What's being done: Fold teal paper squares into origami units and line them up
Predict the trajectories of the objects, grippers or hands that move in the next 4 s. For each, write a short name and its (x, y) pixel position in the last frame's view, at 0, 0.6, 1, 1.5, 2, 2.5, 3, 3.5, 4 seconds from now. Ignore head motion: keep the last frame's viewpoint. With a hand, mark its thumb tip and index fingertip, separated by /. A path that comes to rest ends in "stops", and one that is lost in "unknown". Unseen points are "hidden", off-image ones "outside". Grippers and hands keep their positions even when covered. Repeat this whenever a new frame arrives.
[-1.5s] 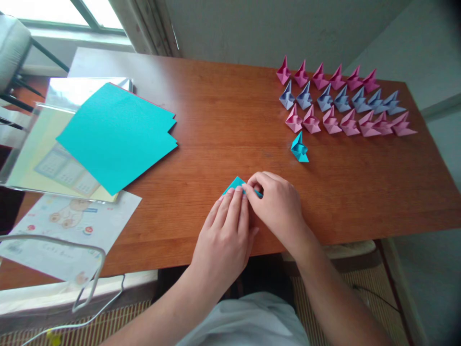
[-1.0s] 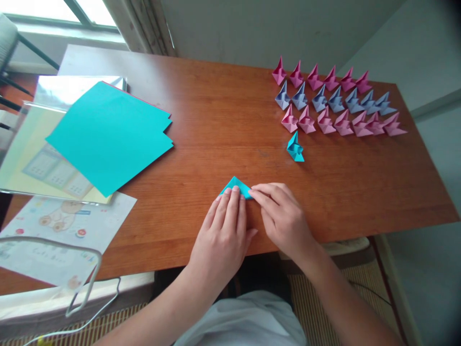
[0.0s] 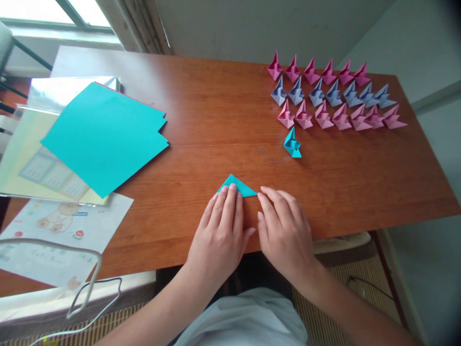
teal paper being folded: (236, 187) (232, 191) (234, 190) (235, 188) (238, 192) (235, 204) (236, 214) (238, 211) (249, 213)
left hand: (250, 226)/(241, 197) (222, 240)/(214, 199) (228, 229)/(235, 198) (238, 215)/(238, 196) (229, 203)/(235, 190) (229, 205)/(228, 184) (231, 203)/(226, 199) (238, 205)/(233, 199) (243, 213)/(240, 206)
right hand: (261, 214)/(255, 194) (259, 217)/(247, 197) (259, 202)/(245, 197) (269, 210)/(258, 194) (251, 191)/(251, 193) (248, 198)/(247, 200) (252, 198)/(254, 190) (254, 198)/(261, 182) (258, 197)/(265, 187)

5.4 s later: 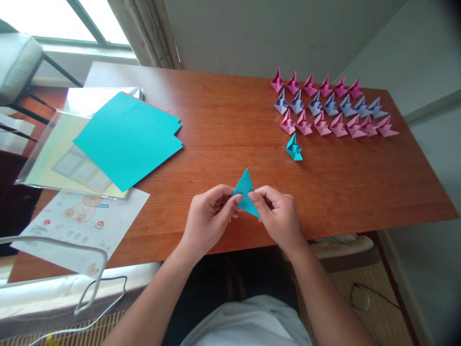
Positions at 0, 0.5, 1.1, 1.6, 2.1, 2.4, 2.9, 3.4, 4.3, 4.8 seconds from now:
left hand: (246, 197)/(241, 205) (250, 202)/(244, 210) (239, 192)/(242, 199) (239, 191)/(243, 195) (238, 193)/(244, 195) (239, 192)/(244, 194) (241, 198)/(247, 186) (248, 205)/(242, 171) (235, 204)/(248, 183) (229, 201)/(241, 182)
right hand: (249, 195)/(252, 207) (253, 182)/(255, 192) (254, 192)/(246, 195) (252, 204)/(246, 195) (250, 207)/(245, 197) (249, 208)/(244, 199) (248, 202)/(246, 201) (260, 195)/(259, 202) (248, 198)/(242, 189) (257, 202)/(241, 188)

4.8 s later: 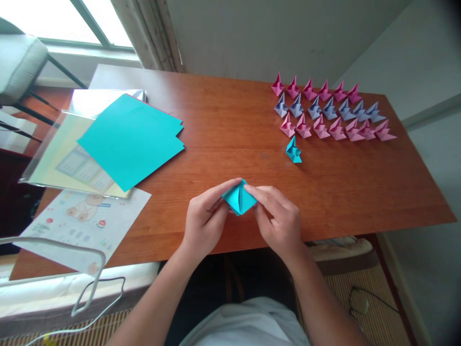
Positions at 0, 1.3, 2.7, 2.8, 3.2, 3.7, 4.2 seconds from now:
teal paper being folded: (240, 198) (244, 202) (258, 199) (259, 200) (257, 202) (257, 200) (254, 197)
left hand: (228, 202)/(241, 183) (248, 208)/(244, 182) (248, 207)/(248, 206) (250, 208)/(248, 208) (252, 209)/(246, 210) (253, 210)/(246, 219) (250, 205)/(246, 215)
right hand: (257, 204)/(241, 189) (247, 200)/(246, 196) (257, 191)/(256, 193) (258, 191)/(257, 194) (257, 188)/(257, 194) (246, 190)/(247, 198) (244, 187)/(245, 190)

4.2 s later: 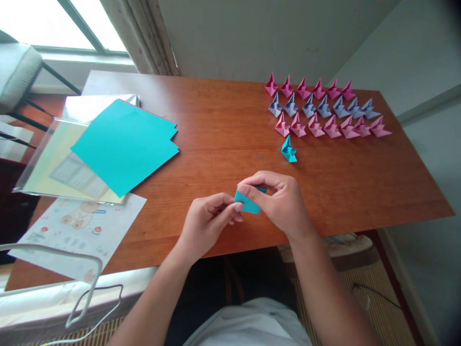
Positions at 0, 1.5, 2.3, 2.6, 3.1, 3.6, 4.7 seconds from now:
teal paper being folded: (249, 199) (235, 188) (236, 196) (234, 201) (237, 203) (235, 198) (237, 196)
left hand: (245, 207)/(242, 217) (238, 198)/(236, 211) (243, 209)/(239, 219) (242, 206)/(238, 213) (238, 200)/(236, 213) (231, 193)/(236, 192) (232, 215)/(238, 201)
right hand: (238, 189)/(240, 192) (246, 189)/(248, 195) (242, 180)/(241, 193) (233, 189)/(235, 196) (234, 192)/(235, 197) (240, 192)/(239, 196) (244, 194)/(240, 192)

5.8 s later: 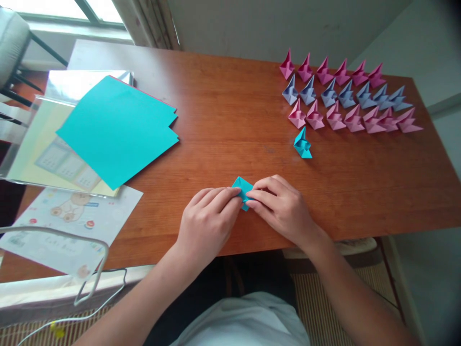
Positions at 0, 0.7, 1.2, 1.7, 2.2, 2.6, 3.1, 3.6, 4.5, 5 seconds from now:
left hand: (239, 204)/(242, 203) (235, 207)/(240, 201) (239, 206)/(244, 199) (236, 200)/(240, 200) (229, 196)/(229, 197) (229, 196)/(227, 197) (227, 196)/(225, 199) (235, 202)/(242, 191) (239, 198)/(240, 199) (226, 201)/(232, 195)
right hand: (250, 203)/(247, 202) (257, 198)/(250, 202) (255, 200)/(246, 198) (248, 196)/(243, 200) stops

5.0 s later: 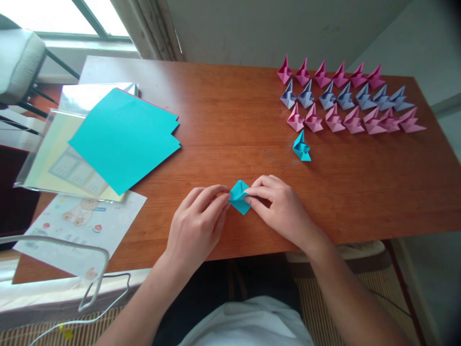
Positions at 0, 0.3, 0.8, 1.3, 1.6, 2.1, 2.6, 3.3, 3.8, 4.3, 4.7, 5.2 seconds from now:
left hand: (227, 204)/(232, 199) (228, 205)/(233, 204) (231, 202)/(231, 204) (228, 200)/(226, 201) (225, 201)/(224, 202) (232, 209)/(243, 196) (228, 217)/(246, 195) (232, 217)/(247, 194) (233, 202)/(235, 201) (236, 199)/(235, 202) stops
right hand: (247, 197)/(242, 200) (249, 201)/(242, 203) (242, 201)/(239, 203) (242, 199)/(240, 202) (242, 199)/(241, 202) (242, 198)/(240, 201) (246, 202)/(241, 203) (245, 201)/(241, 205) (244, 199)/(243, 204) (246, 201)/(244, 198) (254, 194)/(254, 201) (255, 193)/(257, 201)

